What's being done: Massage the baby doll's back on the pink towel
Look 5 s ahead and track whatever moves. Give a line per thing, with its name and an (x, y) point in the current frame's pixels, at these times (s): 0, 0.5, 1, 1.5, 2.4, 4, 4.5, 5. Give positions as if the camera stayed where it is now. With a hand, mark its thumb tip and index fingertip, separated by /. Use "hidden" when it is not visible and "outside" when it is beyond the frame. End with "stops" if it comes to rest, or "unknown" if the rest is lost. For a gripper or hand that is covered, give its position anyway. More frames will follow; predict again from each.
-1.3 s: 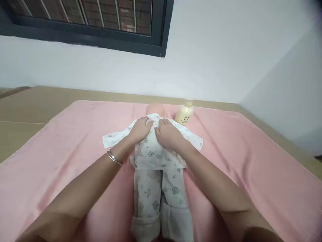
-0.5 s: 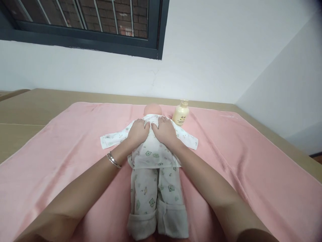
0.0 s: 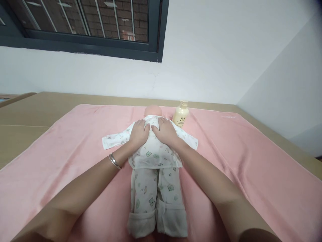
right hand: (153, 125)/(157, 121) (155, 128)/(158, 127) (153, 127)/(156, 124) (152, 127)/(155, 120) (155, 128)/(154, 125) unknown

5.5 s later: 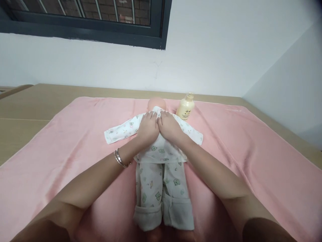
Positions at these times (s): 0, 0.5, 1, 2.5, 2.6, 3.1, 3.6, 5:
left hand: (155, 119)/(157, 115) (154, 122)/(154, 114) (152, 118)/(151, 113) (154, 116)/(149, 121) (154, 117)/(148, 122) (154, 118)/(149, 122) (154, 118)/(152, 117) (153, 119)/(154, 119)
right hand: (159, 118)/(159, 115) (158, 121)/(159, 114) (160, 118)/(162, 111) (160, 120)/(163, 125) (159, 119)/(162, 121) (159, 119)/(162, 120) (159, 120)/(161, 121) (158, 123)/(160, 117)

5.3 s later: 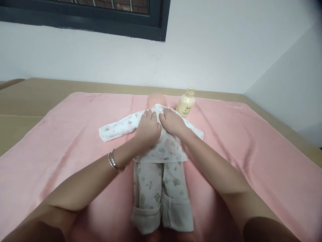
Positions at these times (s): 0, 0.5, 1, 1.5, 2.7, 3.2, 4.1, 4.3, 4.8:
left hand: (155, 121)/(155, 114) (156, 118)/(155, 117) (157, 120)/(156, 112) (155, 119)/(154, 114) (148, 116)/(151, 110) (148, 116)/(152, 111) (175, 81)/(178, 84) (170, 78)/(175, 85) (158, 73)/(168, 77)
right hand: (160, 114)/(161, 115) (161, 111)/(161, 117) (161, 112)/(161, 116) (158, 115)/(160, 113) (154, 116)/(153, 108) (154, 118)/(150, 109) (190, 97)/(192, 79) (186, 98)/(188, 85) (187, 96)/(187, 86)

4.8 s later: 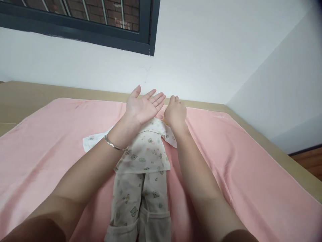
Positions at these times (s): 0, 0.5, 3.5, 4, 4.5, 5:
left hand: (142, 87)/(154, 89) (105, 85)/(125, 81) unknown

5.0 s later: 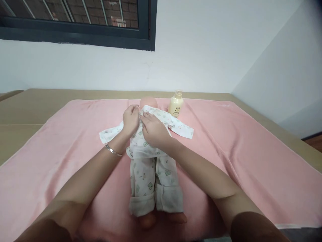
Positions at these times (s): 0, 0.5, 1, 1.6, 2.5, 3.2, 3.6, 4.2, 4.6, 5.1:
left hand: (137, 107)/(141, 107) (142, 115)/(145, 112) (142, 116)/(146, 113) (145, 113)/(148, 113) (148, 119)/(147, 115) (146, 118)/(145, 112) (147, 117)/(148, 113) (147, 118)/(146, 116) (148, 121)/(148, 117) (147, 118)/(145, 112)
right hand: (145, 125)/(139, 117) (148, 122)/(148, 114) (147, 124)/(144, 115) (148, 122)/(148, 114) (152, 117)/(154, 112) (151, 117)/(153, 111) (152, 118)/(152, 111) (151, 119)/(154, 114) (154, 114)/(155, 116) (151, 116)/(153, 113)

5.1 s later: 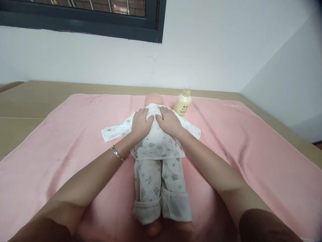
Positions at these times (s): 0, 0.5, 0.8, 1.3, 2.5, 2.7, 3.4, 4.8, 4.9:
right hand: (157, 113)/(158, 111) (157, 115)/(159, 107) (158, 115)/(160, 107) (158, 115)/(159, 108) (158, 115)/(159, 109) (158, 115)/(158, 110) (157, 115)/(157, 108) (158, 118)/(158, 117) (158, 115)/(158, 114)

